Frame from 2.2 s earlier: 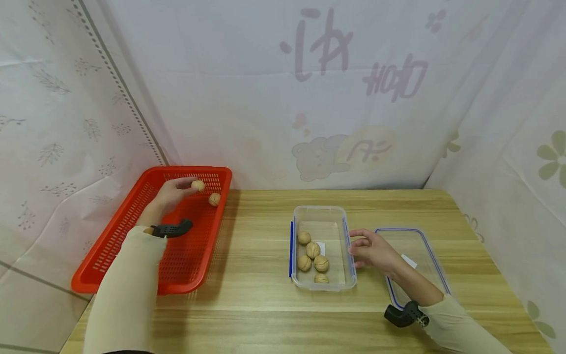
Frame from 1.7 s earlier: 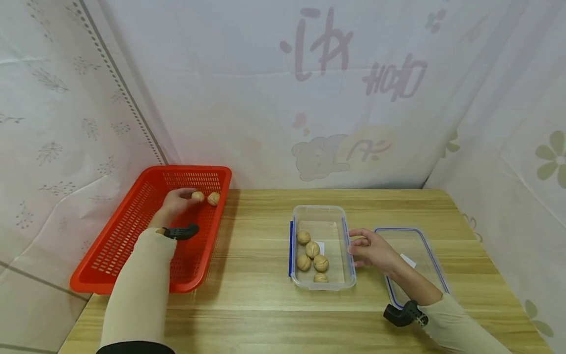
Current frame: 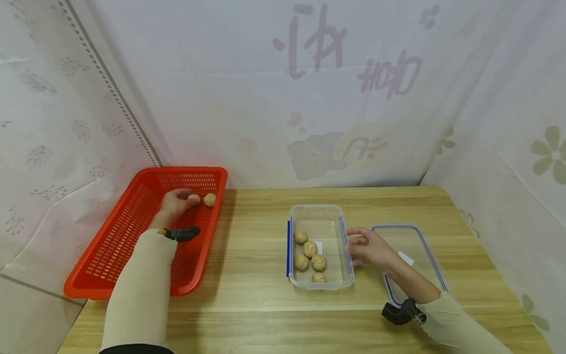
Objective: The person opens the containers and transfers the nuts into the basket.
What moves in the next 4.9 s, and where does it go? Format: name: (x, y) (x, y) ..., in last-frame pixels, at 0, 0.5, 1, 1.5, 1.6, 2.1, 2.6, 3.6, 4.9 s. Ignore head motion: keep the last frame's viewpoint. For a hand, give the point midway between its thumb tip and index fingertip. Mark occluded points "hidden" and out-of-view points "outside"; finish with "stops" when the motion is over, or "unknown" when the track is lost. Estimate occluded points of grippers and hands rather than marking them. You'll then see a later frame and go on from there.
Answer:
left hand: (185, 195) (180, 182) (182, 173) (198, 170) (201, 169) (220, 172) (241, 178) (292, 203) (321, 250)

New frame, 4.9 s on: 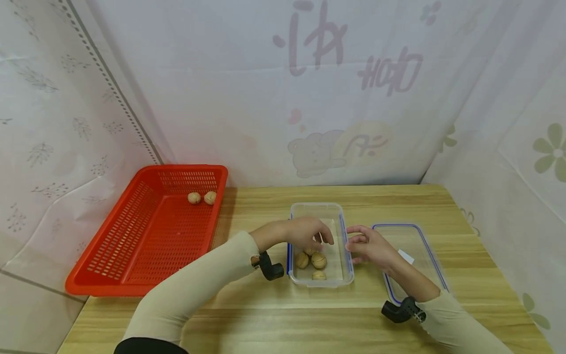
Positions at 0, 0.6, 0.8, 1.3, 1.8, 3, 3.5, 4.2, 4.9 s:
walnut: (318, 261) (318, 261) (320, 262) (320, 262) (321, 263) (326, 230) (318, 212) (285, 191) (249, 177)
left hand: (321, 249) (321, 262) (321, 263) (317, 268) (319, 269) (325, 233) (317, 212) (283, 191) (246, 175)

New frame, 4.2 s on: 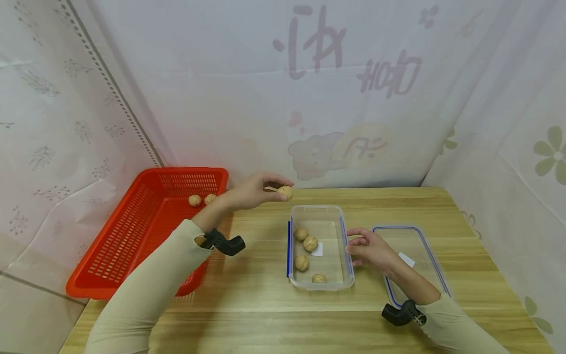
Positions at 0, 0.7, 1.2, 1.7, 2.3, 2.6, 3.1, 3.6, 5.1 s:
walnut: (285, 193) (249, 179) (215, 169) (192, 171) (176, 181) (175, 190) (174, 202) stops
left hand: (283, 193) (245, 177) (210, 166) (185, 165) (167, 174) (165, 184) (164, 198) (166, 198) (157, 184)

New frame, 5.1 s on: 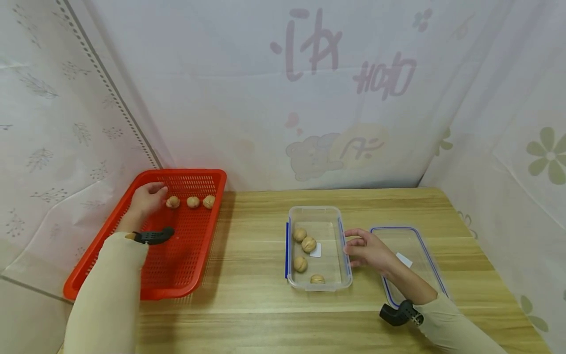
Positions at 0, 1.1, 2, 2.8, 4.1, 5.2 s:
left hand: (155, 186) (170, 167) (219, 176) (260, 185) (318, 230) (320, 267)

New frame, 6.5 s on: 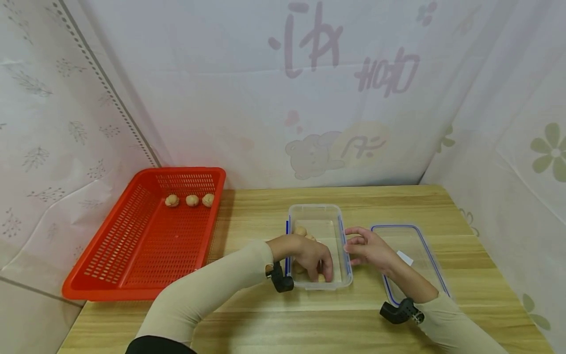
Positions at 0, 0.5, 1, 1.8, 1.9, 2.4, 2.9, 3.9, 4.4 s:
walnut: (320, 278) (322, 278) (324, 272) (328, 245) (328, 243) (323, 225) (311, 213) (266, 194) (237, 186)
left hand: (315, 285) (317, 284) (320, 275) (326, 249) (326, 245) (321, 227) (308, 215) (262, 194) (233, 184)

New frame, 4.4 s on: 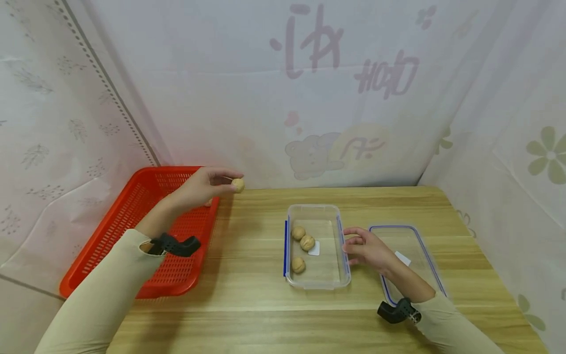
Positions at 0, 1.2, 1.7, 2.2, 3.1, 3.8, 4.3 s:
walnut: (237, 185) (198, 196) (201, 209) (204, 215) stops
left hand: (233, 184) (192, 196) (197, 209) (199, 215) (201, 213) (186, 198) (190, 191)

